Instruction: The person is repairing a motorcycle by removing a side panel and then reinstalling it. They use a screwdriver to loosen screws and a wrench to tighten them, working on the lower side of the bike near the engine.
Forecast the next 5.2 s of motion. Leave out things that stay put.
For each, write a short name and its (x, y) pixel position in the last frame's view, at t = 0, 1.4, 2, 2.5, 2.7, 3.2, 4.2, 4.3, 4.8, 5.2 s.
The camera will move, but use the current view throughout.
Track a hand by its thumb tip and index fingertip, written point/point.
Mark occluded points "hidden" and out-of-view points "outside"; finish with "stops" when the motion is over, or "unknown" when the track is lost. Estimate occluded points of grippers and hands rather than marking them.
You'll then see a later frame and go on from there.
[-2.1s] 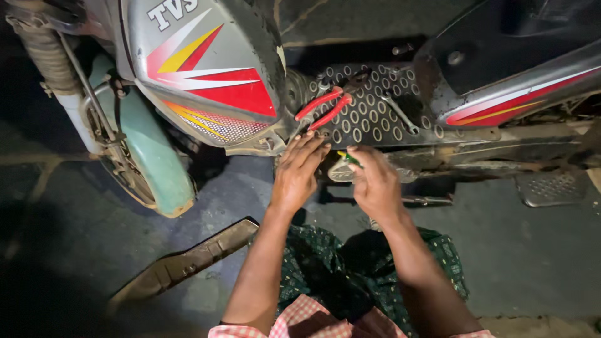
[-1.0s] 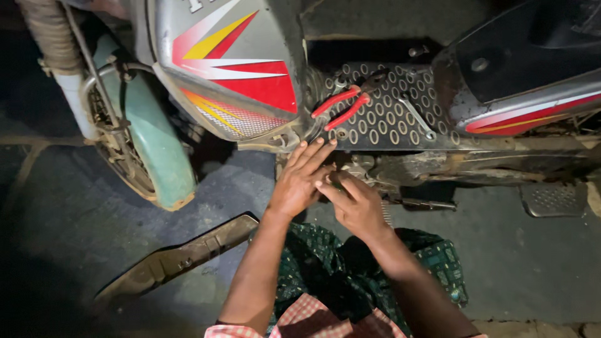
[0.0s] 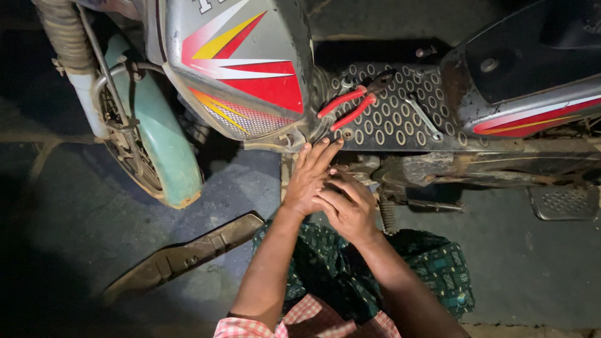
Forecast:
green-handled screwdriver: hidden (336, 197) (335, 192) (323, 196) (320, 189) (318, 177) (320, 171) (319, 170) (318, 160) (327, 164)
left hand: (341, 187)/(345, 166) (332, 195)/(340, 175) (333, 196)/(335, 179) (328, 185)/(324, 172) (318, 178)/(322, 163) (322, 173)/(323, 154) (319, 170)/(318, 150) (320, 166)/(318, 148) (323, 168)/(318, 145) (323, 171)/(318, 153)
right hand: (316, 197)/(318, 190) (315, 202)/(340, 189) (333, 195)/(340, 187) (313, 224)/(328, 215) (311, 217)/(325, 208) (311, 200)/(320, 192) (302, 183)/(326, 170) (300, 181)/(325, 167) (313, 178)/(315, 166) (310, 175)/(335, 165)

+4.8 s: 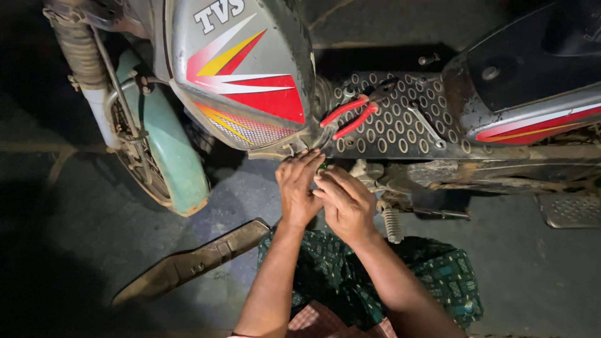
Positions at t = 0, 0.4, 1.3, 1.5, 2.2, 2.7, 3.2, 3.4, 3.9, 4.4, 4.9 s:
green-handled screwdriver: (322, 170) (331, 173) (329, 180) (330, 183) (328, 174) (333, 183) (329, 181) (327, 181) (331, 183) (322, 185) (337, 184)
left hand: (328, 177)/(322, 155) (327, 180)/(322, 162) (332, 183)/(329, 160) (330, 181)/(330, 164) (332, 179)/(323, 165) (329, 183)/(329, 170) (329, 179)/(326, 166) (328, 182)/(324, 166) (326, 180)/(325, 172) (330, 179)/(324, 168) (333, 186)/(330, 163)
right hand: (318, 188)/(319, 176) (315, 184)/(339, 175) (323, 186)/(330, 172) (319, 189)/(327, 174) (324, 183)/(328, 176) (313, 187)/(338, 178) (328, 193)/(320, 177) (317, 193)/(330, 181) (314, 194)/(337, 183) (322, 190)/(323, 180) (321, 189)/(342, 180)

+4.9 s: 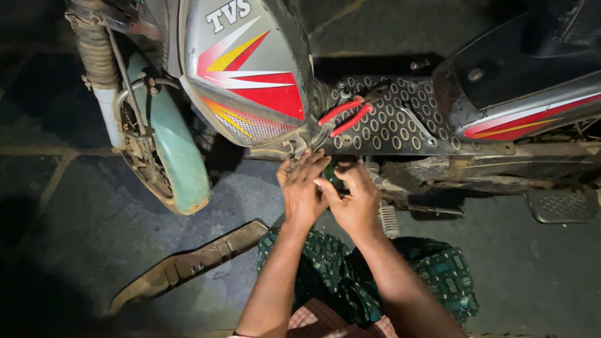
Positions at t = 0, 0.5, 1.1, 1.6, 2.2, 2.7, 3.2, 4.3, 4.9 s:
green-handled screwdriver: (332, 177) (336, 177) (318, 183) (303, 188) (309, 187) (313, 186) (315, 180) (315, 177) (318, 175)
left hand: (329, 180)/(326, 158) (331, 185)/(337, 161) (316, 185)/(318, 161) (305, 181)/(301, 163) (313, 186)/(312, 160) (313, 186)/(311, 168) (315, 187)/(313, 156) (314, 174)/(318, 152) (321, 182)/(318, 154)
right hand: (318, 181)/(337, 172) (320, 182)/(344, 177) (321, 190)/(316, 180) (285, 192)/(302, 180) (308, 193)/(295, 179) (295, 198)/(313, 183) (320, 182)/(313, 170) (318, 177)/(313, 166) (313, 183)/(322, 170)

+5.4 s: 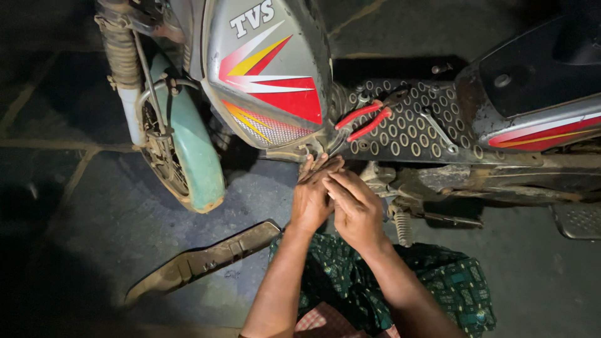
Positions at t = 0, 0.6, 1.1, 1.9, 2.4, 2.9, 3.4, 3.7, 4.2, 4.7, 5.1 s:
left hand: (340, 186)/(340, 162) (336, 181)/(339, 160) (332, 184)/(330, 170) (327, 190)/(326, 170) (333, 193)/(333, 167) (329, 194)/(328, 178) (329, 193)/(327, 164) (331, 188)/(332, 168) (330, 193)/(333, 163) (334, 189)/(341, 165) (337, 191)/(334, 163)
right hand: (336, 192)/(328, 178) (321, 191)/(339, 176) (321, 198)/(325, 186) (311, 204)/(322, 195) (324, 204)/(315, 193) (316, 201)/(338, 188) (331, 194)/(332, 184) (322, 192)/(340, 183) (338, 191)/(337, 179) (338, 195)/(339, 178) (338, 190)/(344, 180)

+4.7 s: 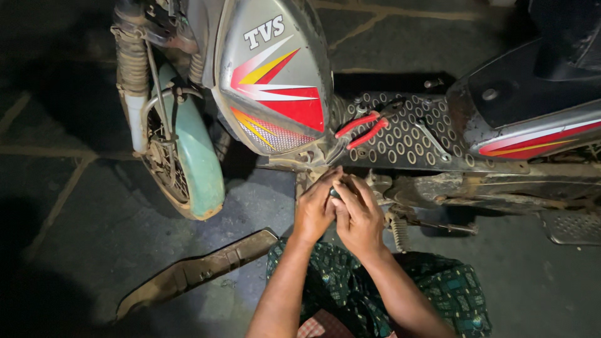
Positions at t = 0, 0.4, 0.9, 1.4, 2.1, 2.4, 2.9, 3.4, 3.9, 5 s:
left hand: (332, 194)/(339, 170) (335, 196)/(332, 168) (331, 193)/(337, 173) (336, 196)/(335, 177) (336, 194)/(339, 169) (335, 197)/(338, 174) (337, 196)/(338, 171) (335, 195)/(341, 169) (336, 198)/(333, 178) (326, 188)/(319, 161)
right hand: (336, 199)/(338, 182) (337, 195)/(343, 185) (335, 196)/(341, 180) (334, 195)/(339, 183) (339, 194)/(336, 183) (328, 199)/(339, 188) (328, 200)/(345, 191) (336, 193)/(339, 179) (325, 209)/(342, 199) (320, 197)/(338, 191)

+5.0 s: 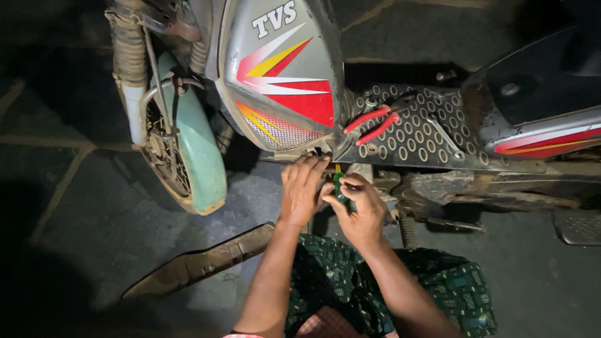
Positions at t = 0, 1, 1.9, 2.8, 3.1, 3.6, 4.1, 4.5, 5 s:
green-handled screwdriver: (340, 184) (344, 184) (357, 185) (340, 202) (341, 201) (353, 196) (374, 207) (388, 198) (390, 182)
left hand: (332, 185)/(325, 158) (339, 186)/(336, 158) (338, 197)/(348, 165) (329, 199)/(340, 186) (332, 199)/(342, 183) (345, 198)/(354, 180) (365, 198)/(375, 184) (377, 199)/(380, 185) (374, 192)/(378, 183)
right hand: (326, 195)/(346, 189) (339, 202)/(344, 190) (355, 194)/(365, 185) (328, 225)/(347, 220) (335, 224)/(335, 212) (345, 212)/(359, 202) (354, 225)/(372, 220) (376, 208)/(390, 207) (367, 210)/(380, 196)

